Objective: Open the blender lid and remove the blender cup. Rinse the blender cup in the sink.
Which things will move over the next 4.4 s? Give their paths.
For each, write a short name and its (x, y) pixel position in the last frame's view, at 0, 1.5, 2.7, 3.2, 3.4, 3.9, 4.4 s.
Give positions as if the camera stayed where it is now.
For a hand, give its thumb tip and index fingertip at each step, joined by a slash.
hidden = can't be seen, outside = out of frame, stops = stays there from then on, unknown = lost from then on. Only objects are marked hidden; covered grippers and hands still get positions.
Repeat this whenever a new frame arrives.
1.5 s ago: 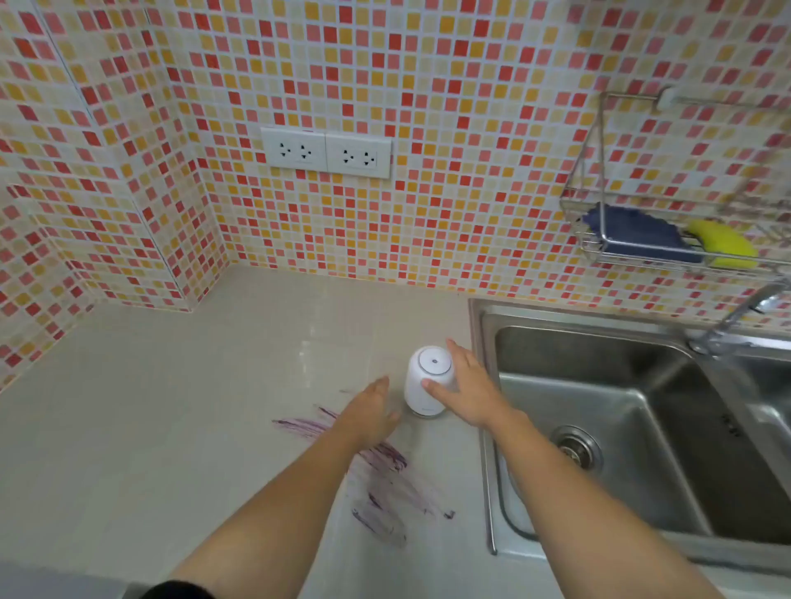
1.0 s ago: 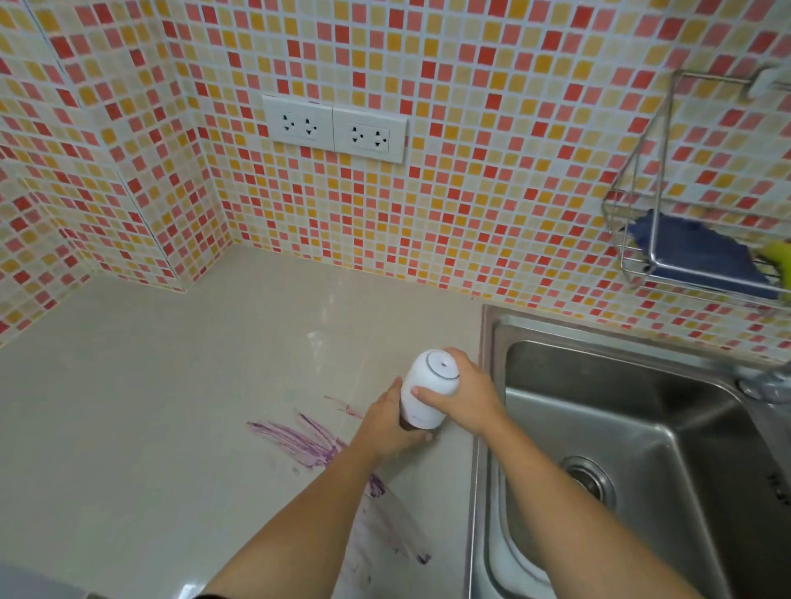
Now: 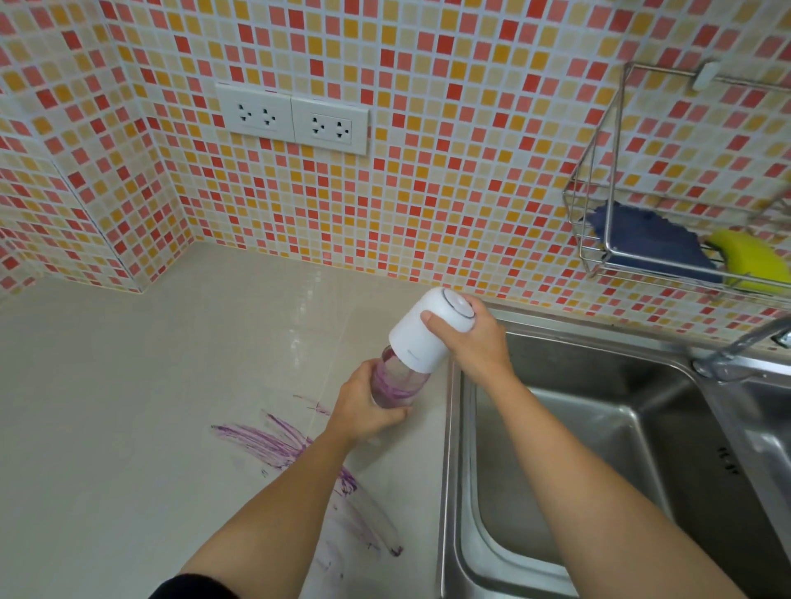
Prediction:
white blender lid: (431, 330) (401, 388) stops
clear blender cup: (395, 380) (381, 304) (633, 433) (638, 419) (658, 412) (675, 392) (698, 397)
chrome faucet lever: (719, 368) (719, 368) (719, 368) (719, 368) (719, 368) (719, 381) (730, 383)
left hand: (409, 410)/(387, 365) (404, 348)/(376, 279) (615, 441)/(631, 402) (634, 442)/(631, 395) (669, 450)/(647, 402) (689, 433)/(666, 381) (720, 439)/(689, 385)
right hand: (428, 313)/(450, 295) (398, 435)/(455, 390) (752, 494)/(762, 465) (756, 492)/(765, 463) (758, 443)/(777, 413) (703, 415)/(695, 365) (724, 447)/(735, 416)

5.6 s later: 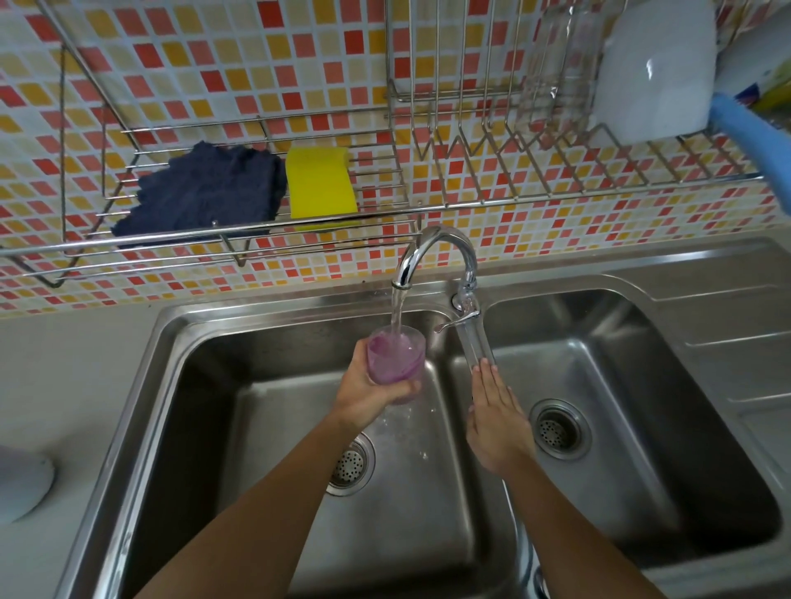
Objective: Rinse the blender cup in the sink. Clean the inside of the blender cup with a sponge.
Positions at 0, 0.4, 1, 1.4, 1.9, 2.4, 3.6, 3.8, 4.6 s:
clear blender cup: (395, 359) (394, 371) (392, 364) (391, 359) (389, 379) (364, 392) (317, 379) (279, 369) (206, 415)
yellow sponge: (320, 185) (320, 185) (320, 185) (320, 185) (320, 185) (320, 185) (320, 185) (320, 185) (243, 440)
chrome faucet lever: (456, 320) (456, 320) (451, 318) (466, 301) stops
left hand: (416, 392)/(394, 346) (417, 409)/(392, 353) (415, 401)/(388, 342) (416, 398)/(389, 340) (406, 418)/(383, 357) (343, 415)/(354, 359) (332, 424)/(316, 341) (299, 427)/(281, 335) (222, 477)/(225, 367)
right hand: (478, 408)/(479, 362) (475, 406)/(478, 363) (446, 340)/(442, 320) (475, 296)/(468, 296) (476, 399)/(488, 364) (485, 409)/(487, 362) (433, 204)/(433, 176) (302, 156)/(335, 104) (267, 493)/(233, 382)

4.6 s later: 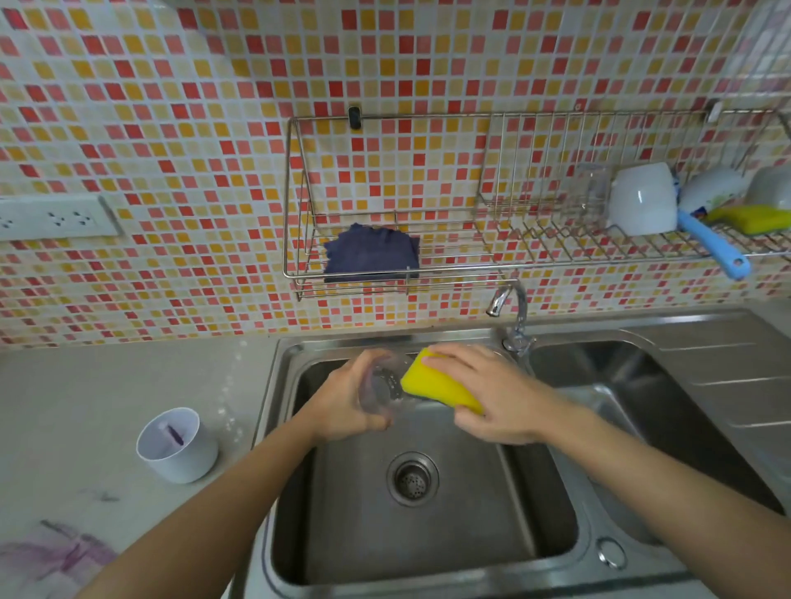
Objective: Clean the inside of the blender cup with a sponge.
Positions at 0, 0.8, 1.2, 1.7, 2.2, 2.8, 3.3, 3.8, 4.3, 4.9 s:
clear blender cup: (384, 384) (416, 404) (434, 391) (437, 378) (438, 391) (440, 378) (455, 393) (456, 383) stops
yellow sponge: (439, 380) (437, 414) (456, 419) (457, 402) (458, 402) (466, 404) (474, 405) (475, 406) (474, 406) (479, 400)
left hand: (396, 424)/(395, 355) (420, 447)/(416, 359) (429, 425)/(417, 355) (436, 411)/(423, 344) (441, 428)/(438, 344) (440, 410)/(423, 344) (453, 425)/(449, 351) (459, 424)/(441, 350) (456, 413)/(438, 348) (465, 424)/(447, 348)
right hand: (456, 408)/(421, 355) (453, 402)/(454, 416) (492, 433)/(464, 430) (492, 409)/(461, 410) (482, 404)/(483, 414) (504, 424)/(477, 418) (498, 405)/(490, 416) (501, 420)/(488, 418) (483, 430)/(481, 417) (506, 401)/(494, 408)

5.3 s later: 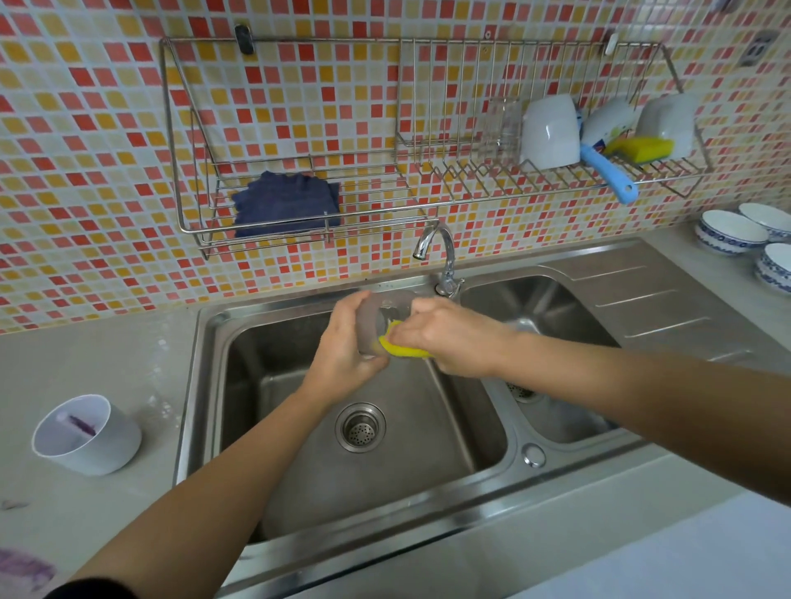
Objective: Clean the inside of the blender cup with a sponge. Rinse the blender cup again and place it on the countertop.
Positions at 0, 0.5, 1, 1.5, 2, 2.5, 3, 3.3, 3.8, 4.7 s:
clear blender cup: (382, 324) (369, 327) (331, 303) (346, 301) (399, 311) (405, 301) (420, 314) (419, 313) (418, 322) (412, 318)
yellow sponge: (400, 342) (413, 265) (360, 171) (371, 192) stops
left hand: (388, 355)/(366, 293) (379, 363)/(347, 309) (355, 338)/(311, 284) (382, 339)/(344, 290) (422, 332)/(394, 302) (427, 318)/(398, 288) (437, 309)/(409, 301) (425, 296)/(421, 310) (430, 329)/(407, 307) (427, 330)/(404, 300)
right hand: (423, 350)/(403, 348) (405, 262)/(398, 229) (356, 186)/(371, 157) (388, 139)/(393, 129) (476, 314)/(485, 284) (442, 326)/(431, 291) (464, 356)/(465, 334) (467, 357)/(471, 328) stops

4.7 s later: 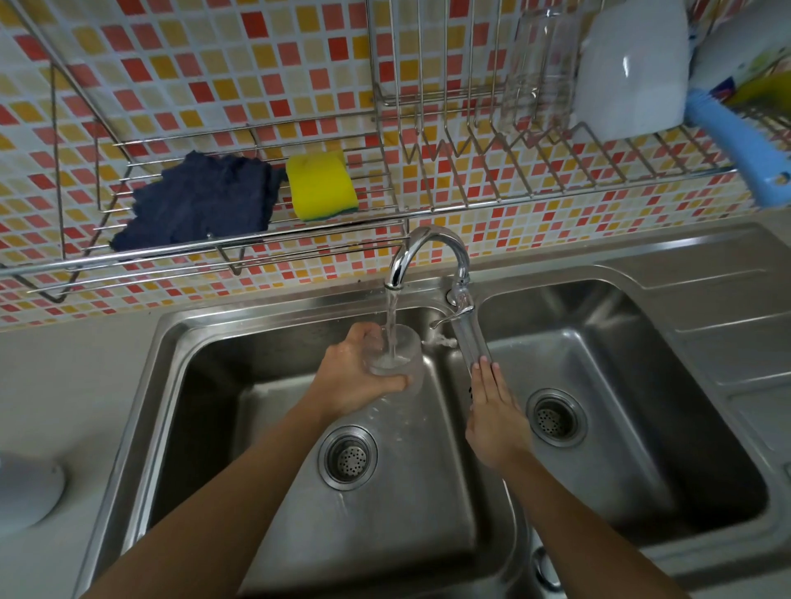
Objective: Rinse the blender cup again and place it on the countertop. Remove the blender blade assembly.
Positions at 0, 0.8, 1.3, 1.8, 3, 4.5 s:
clear blender cup: (393, 358) (384, 358) (380, 360) (369, 386) (230, 399) hidden
chrome faucet lever: (451, 316) (456, 299) (460, 298) stops
left hand: (411, 379)/(386, 329) (399, 386)/(373, 333) (397, 388)/(368, 335) (383, 419)/(364, 359) (234, 413)/(198, 377) outside
right hand: (476, 405)/(481, 360) (454, 337)/(443, 303) (469, 290)/(466, 294) (464, 388)/(474, 351) (336, 429)/(352, 390) outside/(18, 438)

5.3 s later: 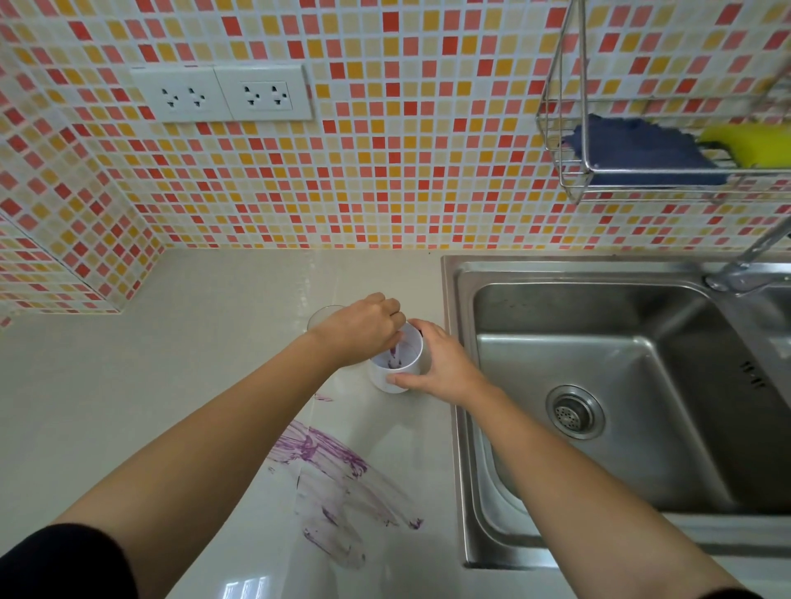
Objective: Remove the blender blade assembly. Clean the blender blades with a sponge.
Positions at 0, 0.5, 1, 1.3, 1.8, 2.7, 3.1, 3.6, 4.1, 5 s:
yellow sponge: (751, 144) (751, 144) (751, 144) (751, 144) (751, 144) (751, 144) (723, 134) outside outside (788, 309)
blender blade assembly: (394, 352) (395, 351) (394, 351) (394, 351) (393, 347) (607, 309) (650, 332) (693, 314) (741, 338) (742, 330)
left hand: (366, 346)/(370, 339) (403, 332)/(397, 322) (406, 328)/(390, 323) (360, 359)/(366, 342) (379, 323)/(393, 311) (579, 287)/(586, 326) (625, 312)/(638, 349) (674, 321)/(700, 343) (729, 346)/(761, 356) (760, 322)/(746, 348)
right hand: (388, 377)/(404, 321) (389, 376)/(406, 323) (386, 379)/(406, 323) (387, 379)/(407, 322) (387, 378)/(407, 321) outside (711, 155)/(749, 114) outside (786, 345)/(780, 294) outside/(781, 293)

